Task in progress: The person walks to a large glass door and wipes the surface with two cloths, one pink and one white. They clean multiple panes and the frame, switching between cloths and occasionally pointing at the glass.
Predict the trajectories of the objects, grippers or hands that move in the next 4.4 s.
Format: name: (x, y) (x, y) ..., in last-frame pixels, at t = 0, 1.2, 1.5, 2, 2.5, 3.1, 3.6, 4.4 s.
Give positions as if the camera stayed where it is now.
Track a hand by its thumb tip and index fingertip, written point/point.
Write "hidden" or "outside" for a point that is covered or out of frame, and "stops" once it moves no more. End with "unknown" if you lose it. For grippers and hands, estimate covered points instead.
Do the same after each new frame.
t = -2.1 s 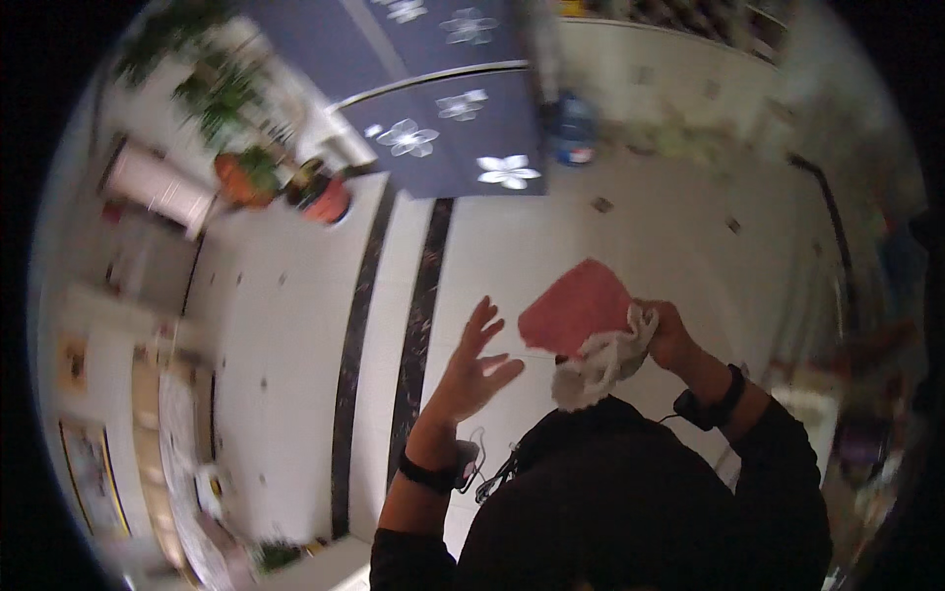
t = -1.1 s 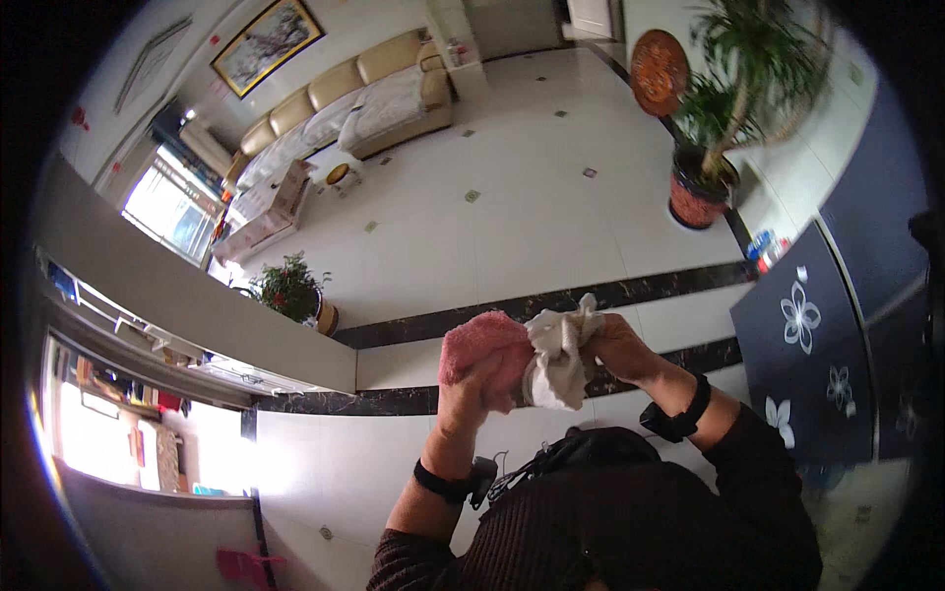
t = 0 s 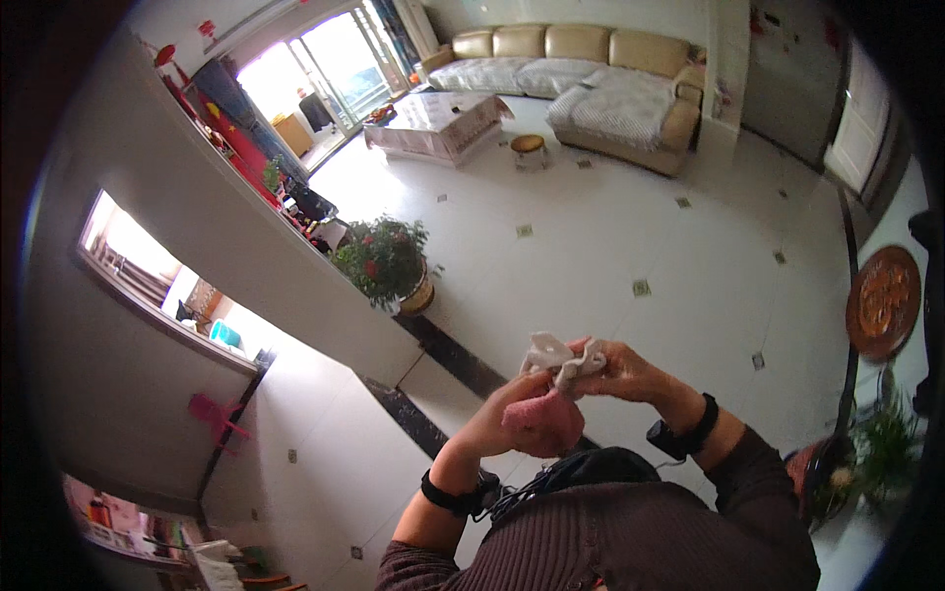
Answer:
pink cloth: (543, 421) (431, 148) (418, 130) (408, 119) (381, 101) (361, 107) (324, 125) (304, 128)
white cloth: (561, 361) (495, 143) (475, 114) (448, 102) (398, 107) (376, 106) (353, 106) (336, 109)
left hand: (556, 429)/(563, 373) (432, 148)/(431, 150) (413, 129)/(413, 129) (406, 120)/(404, 116) (391, 100)/(384, 98) (369, 105)/(363, 106) (325, 124)/(323, 126) (303, 127)/(304, 128)
right hand: (573, 388)/(560, 363) (498, 144)/(496, 141) (478, 114)/(476, 112) (451, 101)/(448, 101) (401, 106)/(396, 106) (377, 106)/(373, 106) (355, 106)/(353, 106) (337, 109)/(336, 109)

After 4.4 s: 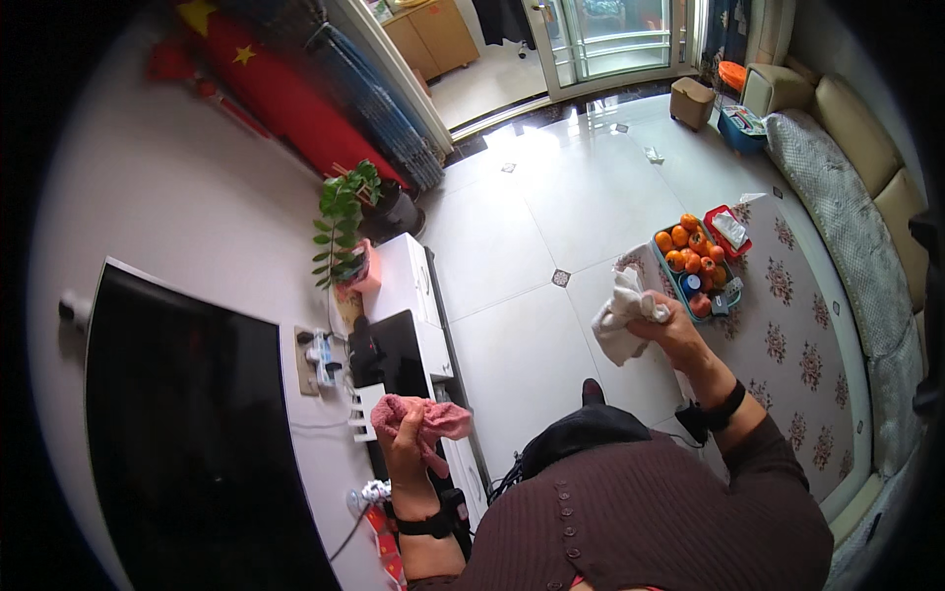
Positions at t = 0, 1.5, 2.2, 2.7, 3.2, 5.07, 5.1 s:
pink cloth: (422, 424) (460, 44) (481, 5) outside outside outside outside
white cloth: (626, 313) (554, 35) outside outside outside outside outside
sliding glass door with gold and white handle: (602, 33) (602, 33) (602, 33) (602, 33) outside outside outside
left hand: (416, 405)/(417, 407) (464, 41)/(462, 40) (485, 2)/(479, 3) outside outside outside outside
right hand: (629, 328)/(625, 310) (554, 36)/(555, 33) outside outside outside outside outside

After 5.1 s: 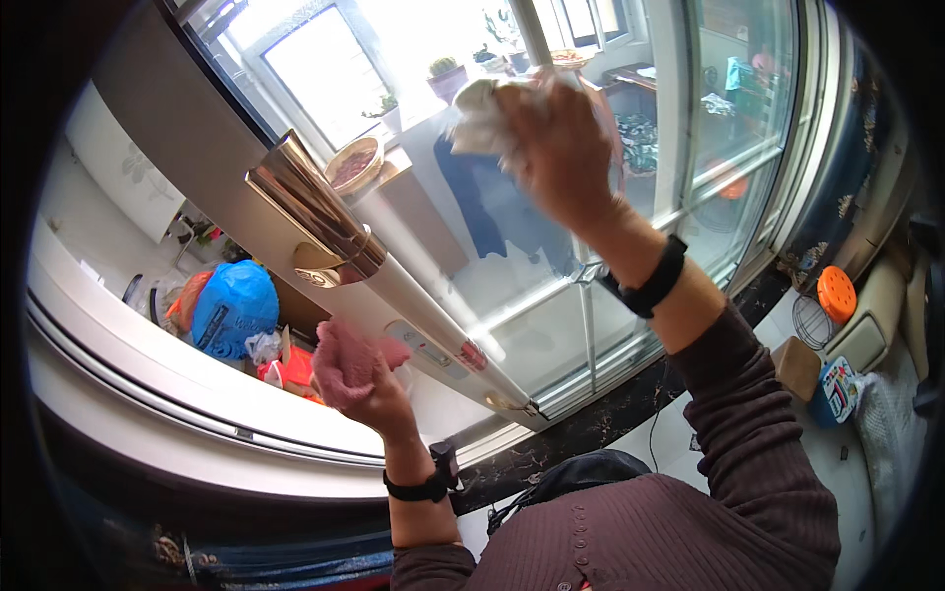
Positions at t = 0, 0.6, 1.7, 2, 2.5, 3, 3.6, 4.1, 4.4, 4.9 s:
pink cloth: (351, 361) (343, 378) (326, 400) stops
white cloth: (490, 114) (249, 88) (192, 121) (358, 229) (440, 220) (485, 159) (539, 95) (568, 171) (591, 103) (693, 136)
sliding glass door with gold and white handle: (552, 133) (449, 170) stops
left hand: (366, 334)/(337, 330) (388, 353)/(373, 348) (359, 375)/(353, 361) (364, 371)/(349, 360) (363, 358)/(357, 364) (366, 359)/(354, 363) (367, 362)/(347, 362) (362, 361)/(351, 362) (357, 368)/(339, 364) (352, 375)/(333, 372)
right hand: (515, 144)/(494, 86) (270, 102)/(235, 86) (215, 144)/(183, 147) (363, 223)/(344, 222) (456, 228)/(425, 224) (511, 14)/(509, 4) (553, 103)/(540, 86) (592, 176)/(580, 165) (590, 125)/(593, 103) (677, 139)/(689, 131)

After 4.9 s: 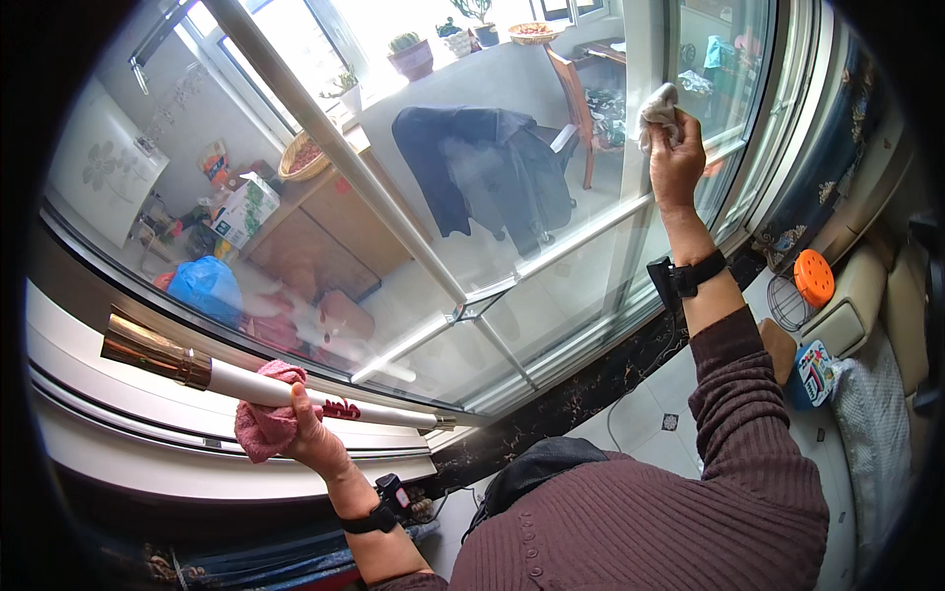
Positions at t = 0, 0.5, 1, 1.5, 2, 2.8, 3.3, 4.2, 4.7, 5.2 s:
pink cloth: (270, 417) (269, 415) (269, 413) (272, 410) (274, 408) (253, 434) (137, 328) (218, 374) (237, 324) (169, 373)
white cloth: (659, 115) (623, 105) (419, 171) (339, 233) (122, 205) (152, 260) (328, 316) (382, 312) stops
left hand: (294, 385)/(277, 383) (294, 382)/(281, 382) (299, 377)/(290, 381) (303, 375)/(289, 375) (309, 378)/(299, 376) (245, 442)/(243, 418) (153, 324)/(122, 306) (256, 382)/(212, 364) (243, 331)/(230, 323) (179, 364)/(161, 352)
right hand: (639, 119)/(655, 110) (616, 123)/(628, 111) (456, 152)/(451, 138) (374, 220)/(345, 216) (130, 191)/(117, 186) (171, 251)/(148, 261) (345, 307)/(333, 308) (404, 307)/(385, 304) stops

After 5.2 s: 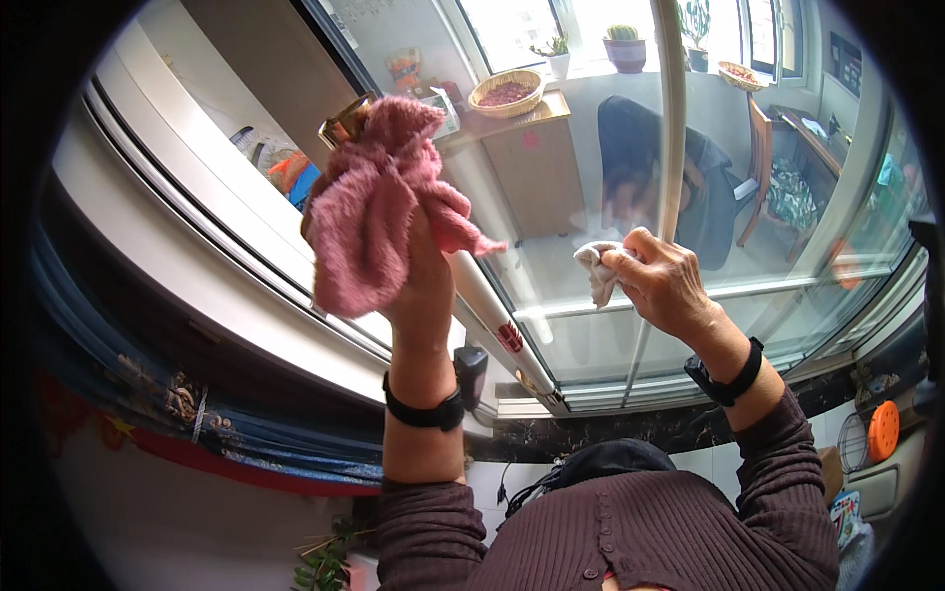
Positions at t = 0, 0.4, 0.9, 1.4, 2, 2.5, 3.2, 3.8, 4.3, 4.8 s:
pink cloth: (384, 204) (436, 301) (383, 247) (449, 292) (461, 289) (421, 258) (437, 270) (478, 316) (493, 344) (439, 319)
white cloth: (600, 267) (553, 246) (484, 247) (474, 233) (486, 240) (514, 233) (537, 207) (536, 277) (568, 317) (581, 286)
left hand: (414, 199)/(381, 179) (429, 276)/(403, 239) (408, 241)/(388, 217) (457, 282)/(433, 250) (477, 290)/(448, 250) (447, 270)/(405, 241) (448, 288)/(436, 268) (487, 319)/(483, 307) (504, 345)/(495, 329) (466, 304)/(426, 277)
right hand: (619, 273)/(611, 261) (572, 252)/(558, 221) (486, 270)/(481, 246) (483, 265)/(477, 216) (490, 266)/(479, 224) (535, 253)/(507, 224) (557, 230)/(539, 210) (556, 288)/(542, 274) (571, 317)/(568, 309) (590, 287)/(586, 279)

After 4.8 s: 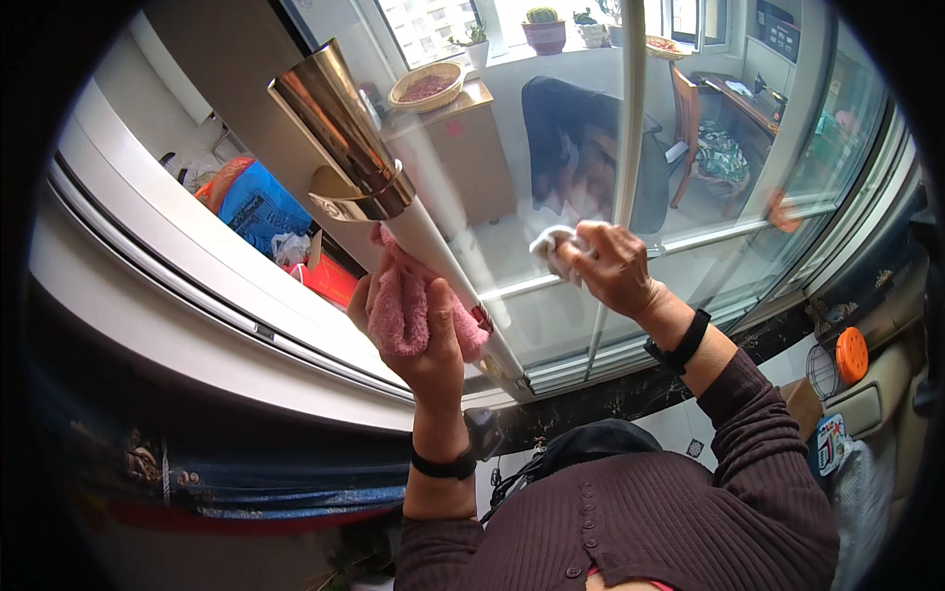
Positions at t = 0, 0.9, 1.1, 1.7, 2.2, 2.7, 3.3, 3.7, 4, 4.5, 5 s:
pink cloth: (418, 307) (415, 274) (413, 278) (403, 284) (408, 279) (409, 279) (413, 280) (410, 278) (407, 278) (397, 283) (393, 286)
white cloth: (558, 251) (759, 130) (746, 130) (783, 148) (735, 89) (600, 80) (522, 25) outside (480, 43) (796, 52) outside
left hand: (446, 284)/(396, 261) (442, 257)/(411, 229) (439, 257)/(405, 233) (428, 259)/(389, 246) (437, 257)/(403, 239) (440, 257)/(402, 238) (439, 259)/(405, 239) (442, 260)/(402, 238) (441, 261)/(403, 237) (422, 269)/(383, 249) (420, 268)/(365, 262)
right hand: (566, 251)/(564, 243) (747, 142)/(757, 131) (741, 140)/(756, 130) (772, 153)/(784, 148) (735, 97)/(751, 85) (613, 91)/(627, 68) (530, 47)/(508, 23) outside (485, 67)/(462, 23) (791, 55)/(806, 57) outside

